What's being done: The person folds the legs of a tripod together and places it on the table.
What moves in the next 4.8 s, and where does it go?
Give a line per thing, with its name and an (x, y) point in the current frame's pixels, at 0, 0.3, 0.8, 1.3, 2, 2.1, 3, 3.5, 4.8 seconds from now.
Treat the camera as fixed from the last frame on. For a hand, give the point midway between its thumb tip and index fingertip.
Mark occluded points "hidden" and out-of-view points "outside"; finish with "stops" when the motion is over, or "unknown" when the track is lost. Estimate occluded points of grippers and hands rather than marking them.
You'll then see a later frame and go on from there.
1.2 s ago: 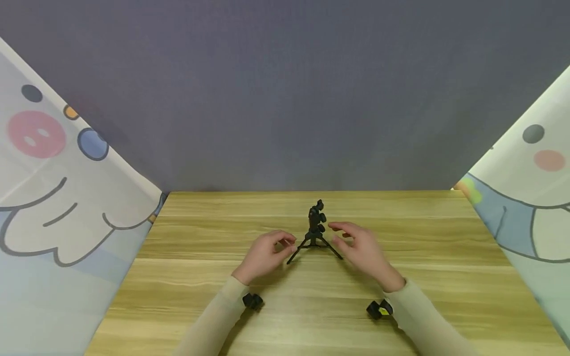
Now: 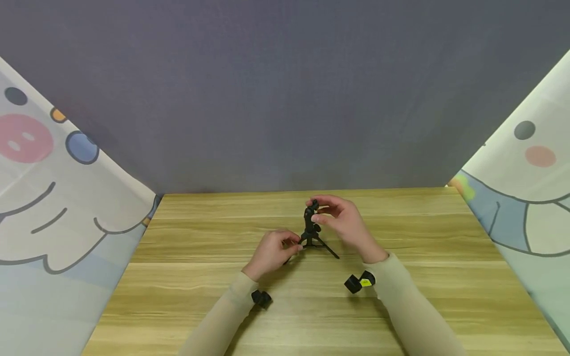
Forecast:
right hand: (312, 210) (310, 211) (308, 218) (310, 219) (310, 219) (308, 218) (309, 218) (308, 218) (307, 228)

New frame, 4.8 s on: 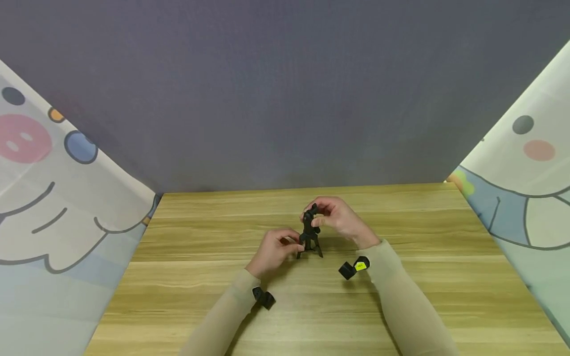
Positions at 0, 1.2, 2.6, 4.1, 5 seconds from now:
right hand: (307, 221) (314, 211) (320, 257) (331, 251) (322, 250)

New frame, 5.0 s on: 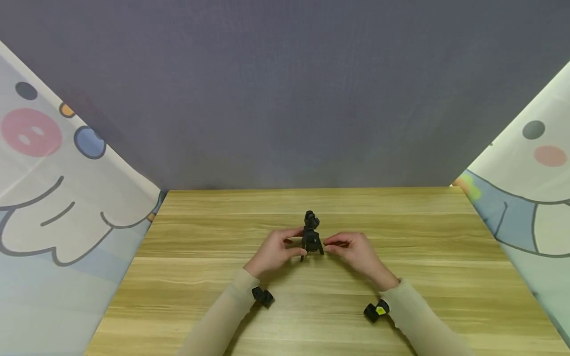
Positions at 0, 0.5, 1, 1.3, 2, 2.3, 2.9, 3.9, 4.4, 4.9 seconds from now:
left hand: (307, 243) (308, 245) (308, 245) (307, 243) (313, 218) (317, 221) (318, 227) (288, 229) (289, 245) (290, 246)
right hand: (325, 250) (321, 251) (321, 253) (321, 252) (314, 255) (314, 255) (315, 257) (343, 240) (351, 237) (350, 237)

